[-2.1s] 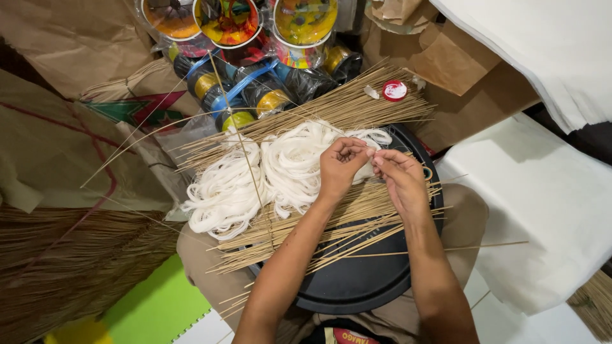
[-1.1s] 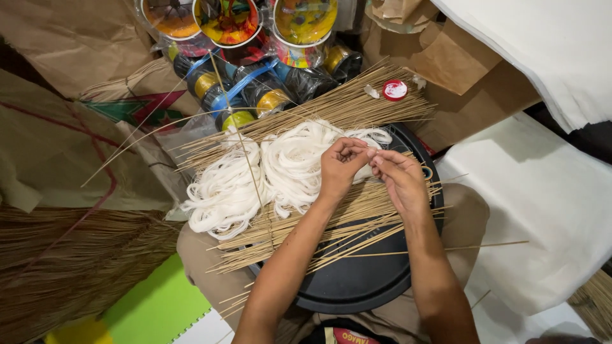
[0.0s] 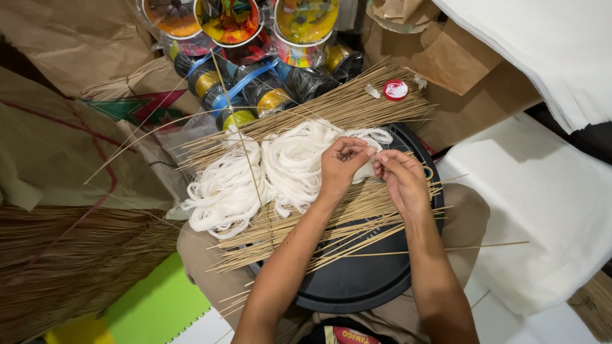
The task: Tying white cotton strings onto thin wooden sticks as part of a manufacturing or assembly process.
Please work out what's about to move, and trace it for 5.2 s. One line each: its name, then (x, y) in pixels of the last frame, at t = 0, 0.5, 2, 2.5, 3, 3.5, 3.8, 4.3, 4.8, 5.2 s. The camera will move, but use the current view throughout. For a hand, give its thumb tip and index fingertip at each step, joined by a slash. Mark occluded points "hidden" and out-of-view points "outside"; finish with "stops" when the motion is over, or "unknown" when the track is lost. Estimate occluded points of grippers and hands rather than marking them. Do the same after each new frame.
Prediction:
bamboo kite frame with white string: (244, 144) (246, 144) (241, 144) (248, 143) (242, 144) (253, 144) (251, 144) (256, 144) (274, 147) (271, 149)
left hand: (377, 150)/(366, 144) (378, 152)/(368, 146) (377, 153)/(368, 146) (378, 158)/(372, 151) (378, 155)/(372, 148) (374, 151)/(373, 143) (371, 148)/(371, 145) (372, 149)/(372, 146) (371, 155)/(374, 156) (305, 148)/(303, 145)
right hand: (382, 158)/(377, 156) (378, 156)/(378, 154) (377, 159)/(376, 157) (396, 149)/(389, 155) (372, 157)/(375, 149) (377, 158)/(379, 156) (377, 162)/(379, 154) (376, 163)/(379, 157) (390, 150)/(389, 149) (402, 150)/(403, 149)

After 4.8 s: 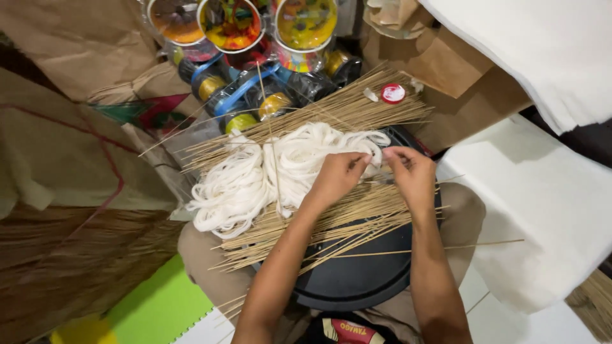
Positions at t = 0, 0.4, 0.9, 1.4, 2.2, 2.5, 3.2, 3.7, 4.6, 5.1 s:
bamboo kite frame with white string: (274, 149) (271, 151) (270, 149) (252, 128) (200, 91) (254, 101) (309, 99) (302, 94) (299, 129) (312, 113)
left hand: (368, 158)/(370, 158) (304, 150)/(301, 147) (274, 143)/(260, 138) (257, 125)/(257, 129) (194, 83)/(203, 79) (252, 100)/(261, 96) (214, 126)/(229, 114) (210, 148)/(220, 152) (231, 84)/(241, 69) (229, 81)/(228, 68)
right hand: (386, 153)/(385, 152) (397, 152)/(399, 152) (391, 152)/(395, 148) (412, 138)/(418, 136) (315, 176)/(311, 145) (303, 200)/(298, 185) (310, 183)/(307, 175) (306, 170)/(303, 164) (308, 199)/(304, 194) (327, 187)/(322, 181)

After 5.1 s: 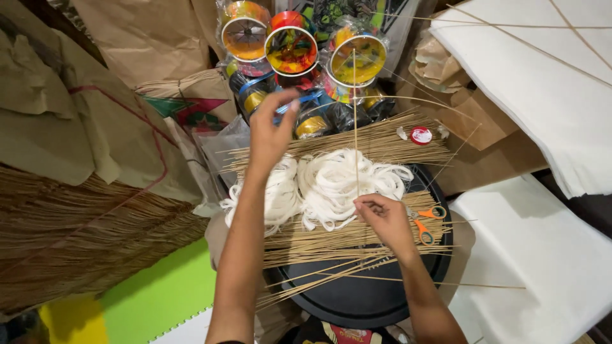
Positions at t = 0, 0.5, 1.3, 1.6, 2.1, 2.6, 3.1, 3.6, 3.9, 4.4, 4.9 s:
bamboo kite frame with white string: (356, 140) (360, 144) (344, 148) (348, 153) (324, 135) (334, 113) (297, 149) (279, 167) (269, 168) stops
left hand: (298, 104)/(299, 93) (300, 127)/(300, 125) (281, 130)/(287, 126) (290, 133)/(291, 129) (256, 153)/(270, 153) (249, 196)/(291, 182) (355, 160)/(351, 137) (365, 147)/(374, 145) (352, 142)/(359, 145) (358, 147)/(363, 150) (353, 151)/(359, 155)
right hand: (358, 207)/(354, 201) (369, 208)/(365, 202) (358, 213)/(353, 209) (355, 215)/(350, 203) (351, 182)/(343, 183) (342, 128)/(321, 131) (293, 183)/(290, 178) (294, 205)/(292, 194) (350, 180)/(344, 171) (389, 175)/(391, 173) (412, 175)/(406, 176)

